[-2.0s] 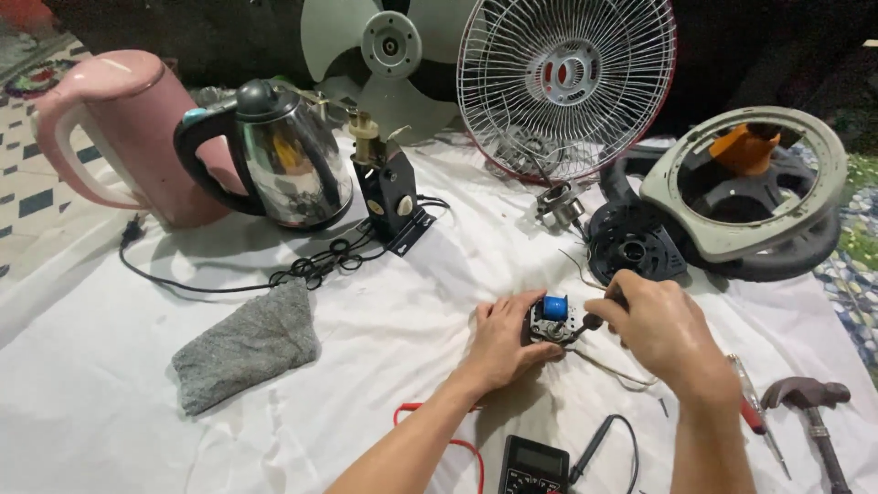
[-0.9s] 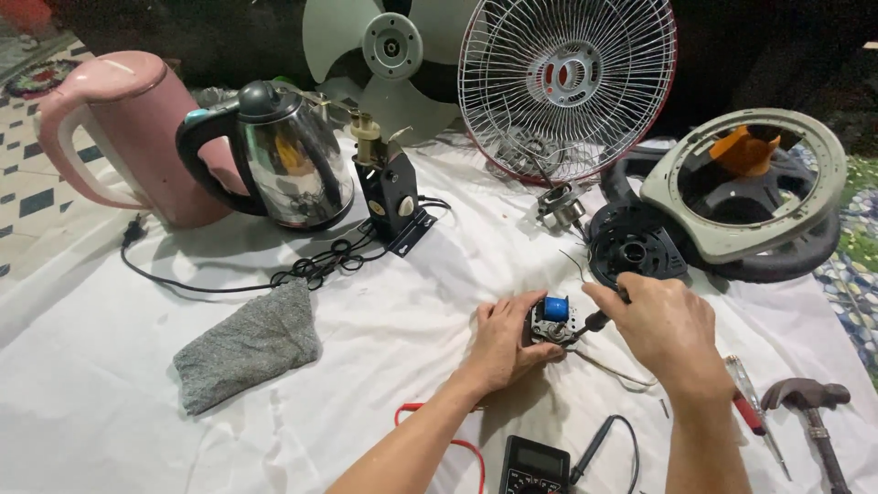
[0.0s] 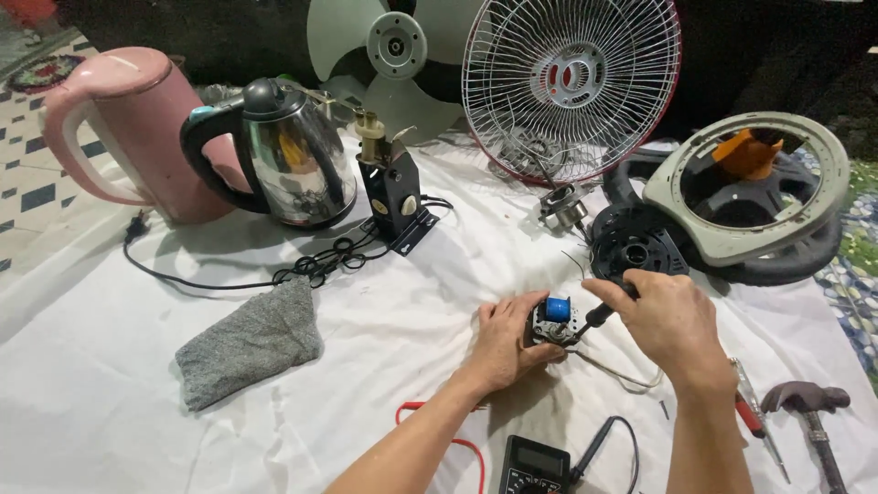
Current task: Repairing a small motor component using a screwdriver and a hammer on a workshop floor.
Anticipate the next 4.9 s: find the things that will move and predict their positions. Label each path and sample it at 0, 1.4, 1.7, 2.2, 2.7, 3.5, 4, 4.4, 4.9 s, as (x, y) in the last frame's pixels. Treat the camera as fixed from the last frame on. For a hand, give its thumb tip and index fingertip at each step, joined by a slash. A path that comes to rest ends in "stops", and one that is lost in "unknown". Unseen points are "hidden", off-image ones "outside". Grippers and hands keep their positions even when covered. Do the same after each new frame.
black-handled screwdriver: (599, 314) (610, 314) (602, 312) (596, 314) (598, 302) (560, 306) (537, 316) (549, 301) (542, 306)
left hand: (565, 349)/(548, 295) (570, 352)/(551, 293) (568, 346)/(549, 290) (564, 347)/(544, 292) (565, 344)/(545, 294) (557, 353)/(545, 294) (561, 352)/(542, 302) (560, 353)/(537, 318) (561, 356)/(541, 306)
right hand: (587, 281)/(627, 306) (598, 316)/(593, 313) (591, 286)/(610, 273) (605, 318)/(586, 313) (600, 282)/(614, 306) (558, 290)/(565, 303) (534, 315)/(516, 314) (524, 297)/(553, 302) (543, 311)/(520, 291)

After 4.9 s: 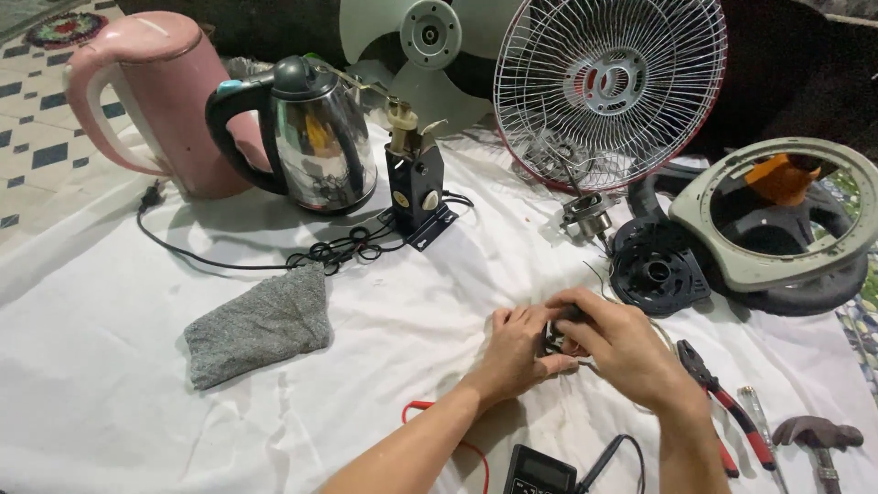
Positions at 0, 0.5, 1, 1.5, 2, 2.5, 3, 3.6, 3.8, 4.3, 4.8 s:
small motor with blue coil: (557, 336) (564, 336) (570, 334) (570, 335) (570, 335) (572, 339) (573, 335) stops
black-handled screwdriver: (568, 318) (579, 303) (603, 299) (753, 424) (749, 439) stops
claw hammer: (826, 468) (826, 468) (826, 468) (826, 468) (826, 468) (841, 473) (718, 408) (676, 361) (678, 370) (673, 374) (742, 374)
left hand: (575, 368)/(558, 316) (574, 364)/(558, 316) (575, 367)/(563, 307) (575, 364)/(565, 308) (573, 364)/(564, 309) (579, 367)/(566, 310) (581, 360)/(565, 328) (592, 358)/(570, 339) (586, 345)/(573, 338) (579, 347)/(576, 337) (586, 343)/(572, 340)
right hand: (565, 322)/(543, 300) (552, 304)/(551, 289) (595, 276)/(611, 278) (717, 383)/(723, 381) (765, 401)/(776, 390) (840, 480)/(848, 448) (692, 392)/(666, 379) (653, 339)/(635, 339) (659, 346)/(632, 350) (636, 360)/(641, 374) (693, 370)/(678, 358)

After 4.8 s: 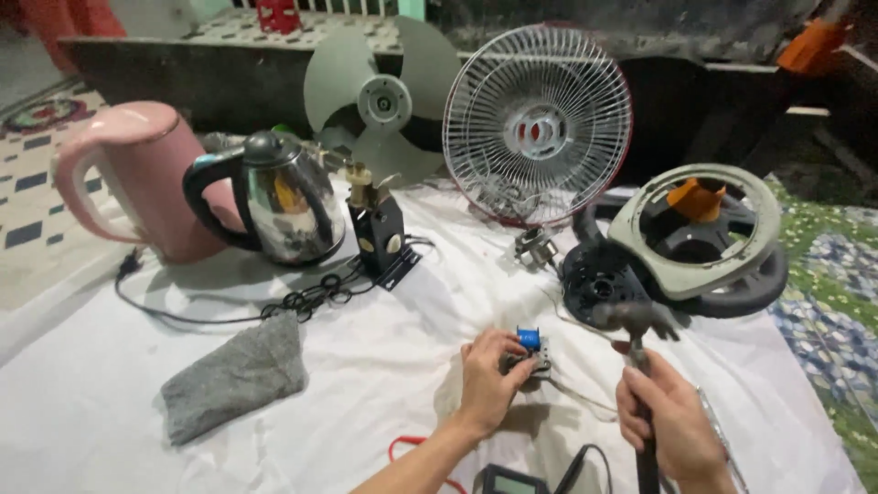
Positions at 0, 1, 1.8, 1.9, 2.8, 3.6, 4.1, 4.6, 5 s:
claw hammer: (638, 360) (601, 384) (591, 386) (596, 384) (601, 384) (597, 382) (594, 385) (591, 385) (600, 382)
left hand: (536, 358)/(524, 357) (526, 363)/(529, 350) (526, 364)/(525, 358) (527, 364)/(528, 358) (531, 369)/(527, 353) (529, 371)/(523, 350) (538, 379)/(521, 331) stops
right hand: (625, 369)/(613, 361) (607, 397)/(593, 368) (595, 395)/(587, 371) (602, 395)/(594, 370) (607, 395)/(598, 370) (602, 393)/(591, 369) (599, 396)/(589, 373) (596, 396)/(586, 374) (606, 393)/(597, 369)

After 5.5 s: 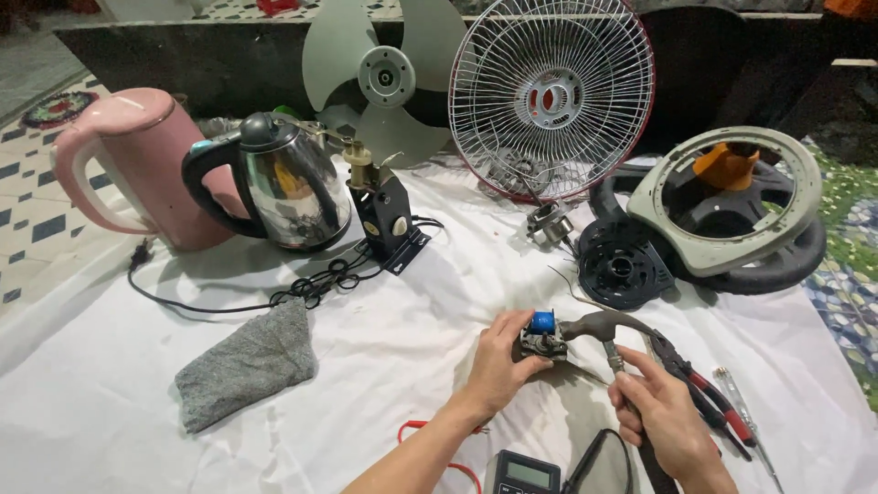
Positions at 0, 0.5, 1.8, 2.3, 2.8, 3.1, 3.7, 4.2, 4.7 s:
left hand: (551, 361)/(535, 312) (549, 361)/(535, 313) (550, 361)/(536, 342) (550, 360)/(536, 340) (552, 356)/(539, 339) (543, 342)/(540, 338) (550, 354)/(540, 340) (550, 355)/(540, 342) (552, 343)/(542, 331)

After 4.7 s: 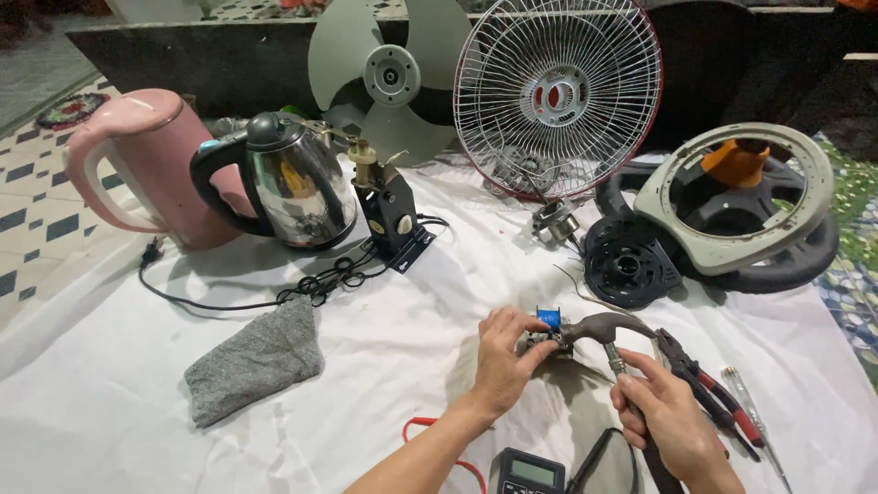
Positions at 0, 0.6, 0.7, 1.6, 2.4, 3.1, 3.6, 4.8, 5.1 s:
right hand: (623, 376)/(615, 353) (617, 375)/(608, 351) (617, 376)/(608, 353) (613, 378)/(601, 366) (620, 374)/(611, 358) (620, 375)/(609, 360) stops

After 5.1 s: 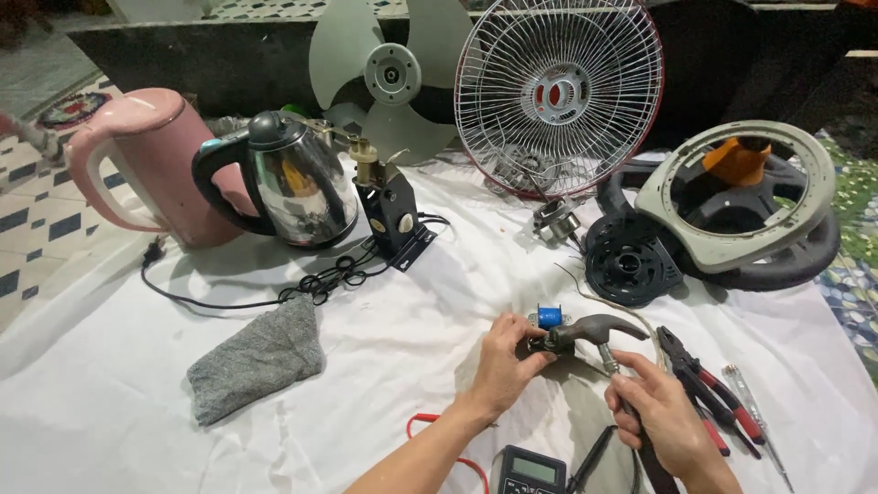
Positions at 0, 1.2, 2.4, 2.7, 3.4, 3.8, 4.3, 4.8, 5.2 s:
left hand: (551, 354)/(543, 336) (542, 335)/(545, 333) (558, 343)/(544, 339) (554, 341)/(545, 337) (545, 337)/(549, 331) (550, 342)/(548, 334) (553, 351)/(547, 336) (552, 346)/(549, 335) (559, 356)/(546, 330)

